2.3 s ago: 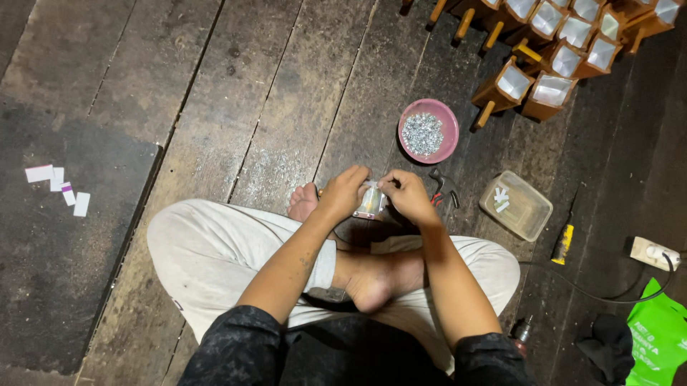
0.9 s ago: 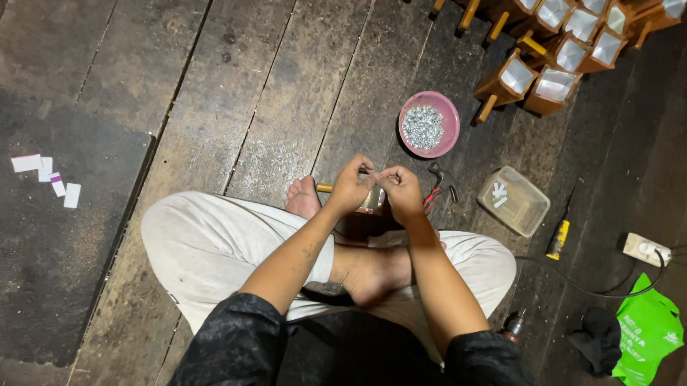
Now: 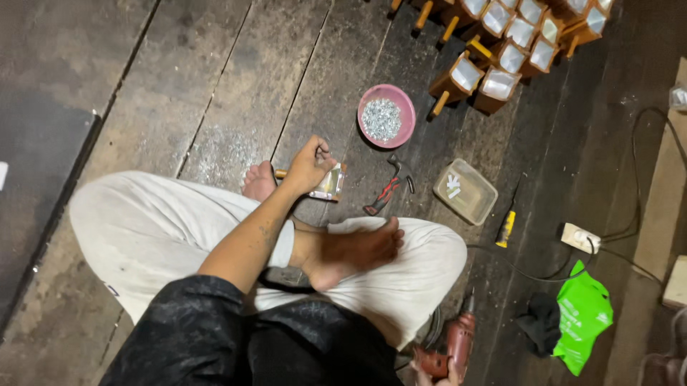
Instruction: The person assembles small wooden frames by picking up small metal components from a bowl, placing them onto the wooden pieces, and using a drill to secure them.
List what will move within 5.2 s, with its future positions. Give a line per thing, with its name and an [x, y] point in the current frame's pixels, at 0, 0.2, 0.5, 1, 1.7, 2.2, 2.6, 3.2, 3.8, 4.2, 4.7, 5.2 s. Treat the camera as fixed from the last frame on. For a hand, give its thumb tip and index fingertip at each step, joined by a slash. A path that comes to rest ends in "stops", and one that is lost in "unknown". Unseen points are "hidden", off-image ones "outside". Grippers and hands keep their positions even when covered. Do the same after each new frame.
red electric drill: [470, 338] [472, 343] [506, 349] [450, 222] [365, 161] [365, 162] [358, 160] [350, 157] [347, 157] [333, 156] [322, 155] [322, 155]
left hand: [333, 163]/[327, 152] [334, 164]/[328, 153] [333, 167]/[328, 157] [330, 161]/[331, 156] [328, 162]/[324, 154] [328, 160]/[324, 157] [327, 161]/[324, 156] [326, 162]/[322, 157] [323, 173]/[329, 154] stops

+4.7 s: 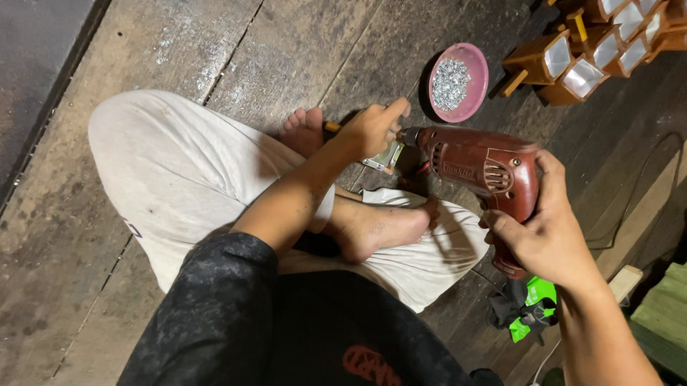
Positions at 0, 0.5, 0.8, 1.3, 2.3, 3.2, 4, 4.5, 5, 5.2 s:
red electric drill: [485, 172] [478, 176] [477, 177] [508, 210] [497, 347] [486, 333] stops
small metal rivet: hidden hidden hidden hidden hidden hidden [449, 104] [405, 135] [400, 135] [397, 133]
left hand: [383, 136]/[402, 119] [384, 135]/[402, 119] [385, 135]/[401, 119] [385, 134]/[401, 120] [392, 138]/[396, 118] [396, 146]/[395, 123] stops
right hand: [495, 218]/[525, 150] [494, 217]/[527, 150] [492, 217]/[525, 151] [486, 218]/[518, 155] [472, 342]/[467, 325] [455, 107]/[457, 94] [446, 102]/[452, 94] [408, 137]/[406, 130] [399, 135]/[401, 134] [398, 135]/[408, 130]

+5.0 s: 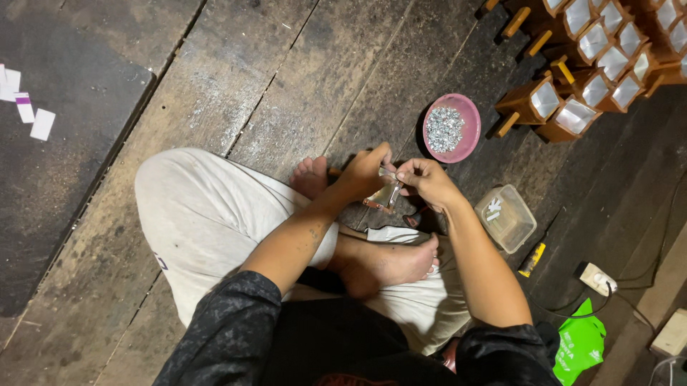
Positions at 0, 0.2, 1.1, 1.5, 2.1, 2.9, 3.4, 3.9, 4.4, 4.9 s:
red electric drill: [452, 354] [452, 354] [452, 354] [452, 354] [452, 354] [452, 354] [452, 354] [461, 371] [469, 375] outside
small hammer with red and black handle: [415, 217] [415, 217] [450, 196] [434, 211] [405, 211] [471, 203] [437, 201] stops
left hand: [392, 181]/[386, 164] [391, 181]/[386, 167] [384, 180]/[376, 171] [386, 178]/[379, 168] [388, 178]/[378, 171] [387, 181]/[388, 171] [383, 180]/[397, 166] stops
right hand: [395, 176]/[397, 174] [395, 175]/[403, 170] [436, 208]/[443, 199] [416, 219]/[442, 203] [396, 217]/[417, 204] [449, 204]/[482, 193] [463, 226]/[480, 219] [455, 366]/[447, 361] [417, 363]/[454, 360] outside

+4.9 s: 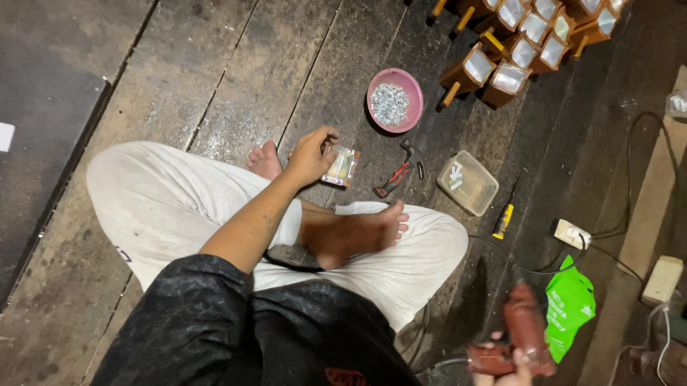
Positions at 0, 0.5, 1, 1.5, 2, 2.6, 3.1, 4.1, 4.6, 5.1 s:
red electric drill: [521, 330] [493, 207] [411, 159] [396, 149] [396, 147] [386, 139] [382, 137] [377, 135] [376, 135] [378, 141]
right hand: [516, 351]/[517, 332] [499, 245]/[529, 213] [428, 193]/[446, 142] [412, 178]/[425, 133] [409, 172]/[422, 130] [405, 167]/[407, 116] [401, 165]/[403, 114] [400, 164]/[401, 111] [396, 164]/[399, 111] [394, 169]/[401, 117]

